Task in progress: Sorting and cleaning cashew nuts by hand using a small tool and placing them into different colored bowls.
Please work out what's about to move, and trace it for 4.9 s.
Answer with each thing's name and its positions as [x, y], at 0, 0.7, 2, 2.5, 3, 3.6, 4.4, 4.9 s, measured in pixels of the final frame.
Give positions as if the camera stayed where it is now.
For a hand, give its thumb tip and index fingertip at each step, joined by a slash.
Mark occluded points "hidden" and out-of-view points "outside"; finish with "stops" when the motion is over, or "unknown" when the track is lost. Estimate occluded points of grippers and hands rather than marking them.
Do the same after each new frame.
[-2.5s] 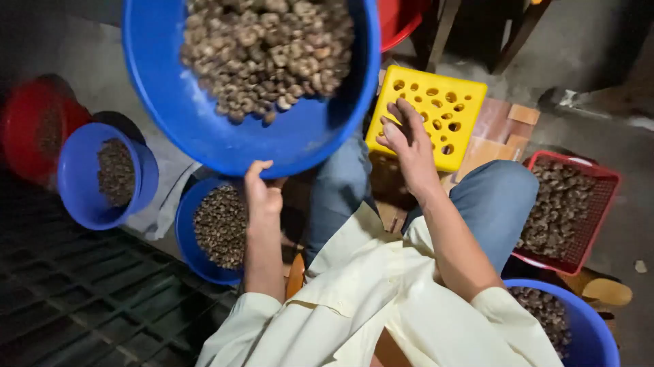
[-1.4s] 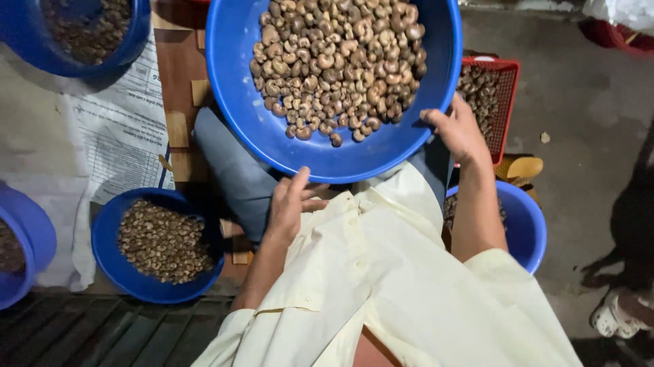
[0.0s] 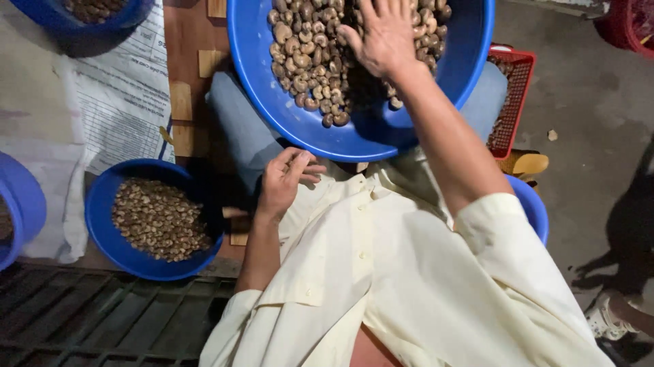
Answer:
small flat metal blade: hidden hidden hidden hidden hidden [372, 74] [333, 61] [333, 58]
left hand: [305, 156]/[314, 159] [304, 156]/[312, 163] [322, 128]/[328, 127] [322, 124]/[328, 123] [334, 119]/[335, 118] [371, 95]/[360, 46] [348, 62]/[351, 55] [348, 58]/[352, 49]
right hand: [341, 25]/outside [347, 109]/[343, 66] unknown

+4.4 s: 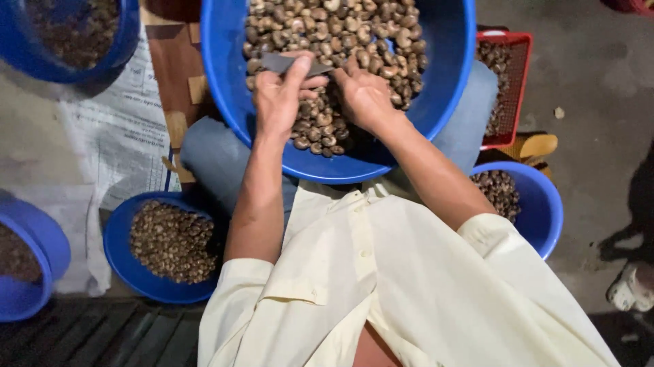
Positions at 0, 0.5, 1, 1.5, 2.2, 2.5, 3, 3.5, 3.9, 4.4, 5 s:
small flat metal blade: [292, 65] [290, 62] [293, 67] [289, 69] [289, 69] [281, 65] [285, 67] [272, 62] [274, 63] [288, 64] [290, 63]
left hand: [305, 64]/[309, 56] [304, 60]/[308, 51] [314, 69]/[313, 56] [312, 65]/[314, 57] [312, 66]/[315, 61] [303, 61]/[306, 52] [305, 62]/[308, 54] [293, 55]/[301, 46] [299, 58]/[306, 48] [310, 64]/[313, 53] [313, 62]/[318, 50]
right hand: [343, 92]/[342, 73] [333, 62]/[328, 51] [329, 66]/[325, 53] [330, 67]/[329, 52] [328, 70]/[332, 52] [326, 69]/[331, 54] [328, 67]/[335, 52] [522, 96]/[525, 94] [497, 174]/[506, 171] [388, 37]/[391, 44] [356, 80]/[355, 54]

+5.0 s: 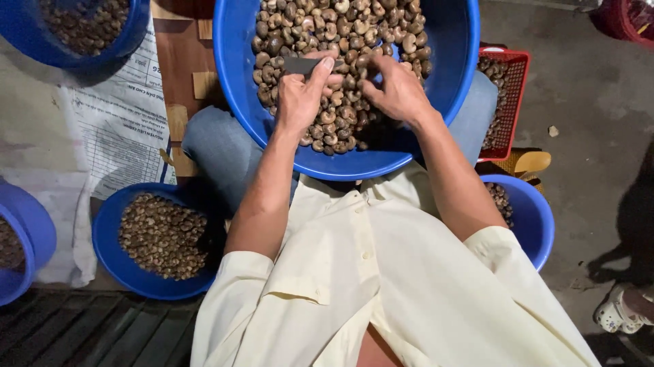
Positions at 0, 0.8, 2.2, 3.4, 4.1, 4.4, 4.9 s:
small flat metal blade: [307, 65] [318, 77] [311, 74] [326, 85] [328, 88] [329, 90] [331, 83]
left hand: [330, 66]/[335, 55] [338, 73]/[344, 60] [331, 71]/[335, 62] [340, 86]/[346, 79] [338, 89]/[343, 85] [338, 90]/[343, 79] [341, 81]/[345, 74]
right hand: [369, 86]/[369, 61] [352, 81]/[351, 62] [514, 135]/[518, 131] unknown

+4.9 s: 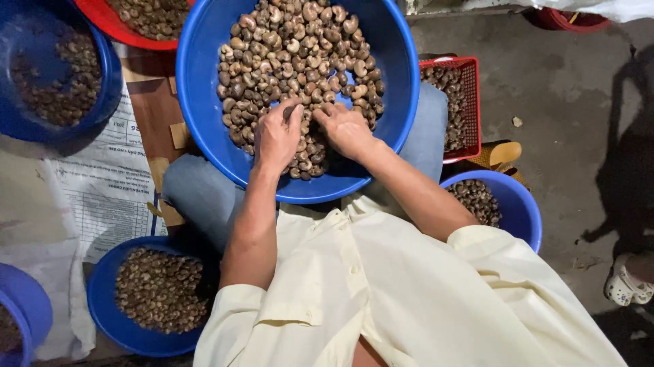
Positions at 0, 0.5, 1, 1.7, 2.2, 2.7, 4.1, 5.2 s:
small flat metal blade: [289, 112] [275, 110] [273, 111] [277, 111] [274, 112] [277, 111] [271, 107] [275, 111]
right hand: [324, 124]/[319, 117] [306, 111]/[314, 97] [305, 112]/[312, 96] [303, 111]/[309, 95] [308, 111]/[309, 108] [311, 107]/[308, 90] [465, 164]/[472, 151] [330, 115]/[331, 99]

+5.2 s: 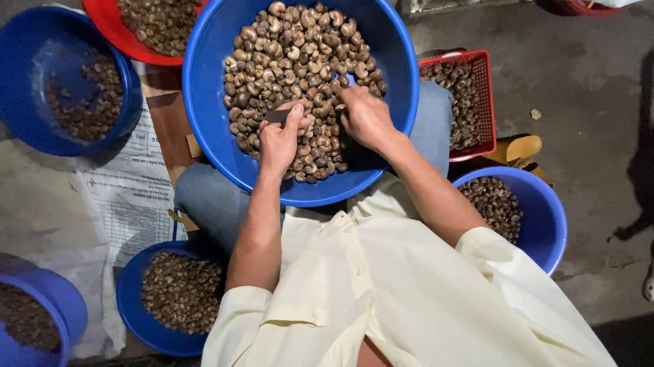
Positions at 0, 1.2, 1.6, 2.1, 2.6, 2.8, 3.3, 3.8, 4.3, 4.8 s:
small flat metal blade: [283, 115] [285, 113] [279, 114] [277, 117] [279, 117] [277, 115] [277, 116] [276, 116] [272, 116] [269, 119]
right hand: [339, 115]/[339, 100] [335, 136]/[332, 126] [309, 114]/[305, 95] [311, 108]/[306, 89] [310, 118]/[307, 90] [310, 117]/[308, 90] [311, 113]/[311, 91] [307, 119]/[308, 92] [309, 116]/[311, 95] [312, 109]/[305, 92]

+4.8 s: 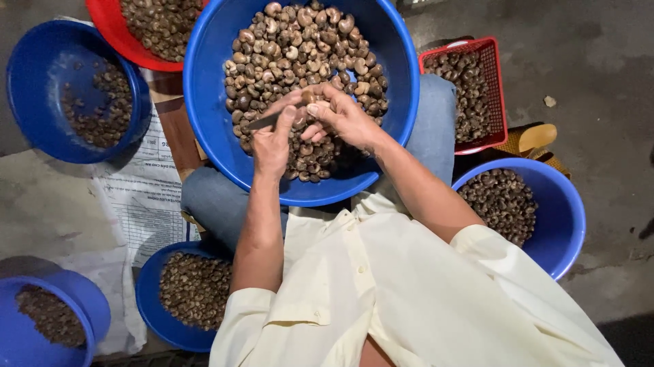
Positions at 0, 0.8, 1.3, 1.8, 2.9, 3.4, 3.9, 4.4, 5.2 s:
small flat metal blade: [268, 120] [268, 115] [279, 114] [283, 116] [275, 114] [269, 114] stops
right hand: [311, 107]/[304, 91] [430, 93]/[432, 73] [496, 180]/[503, 183] [380, 118]/[362, 95] [309, 97]/[312, 91] [305, 102]/[306, 92] [306, 102]/[306, 92] [307, 101]/[307, 92] [303, 108]/[305, 91]

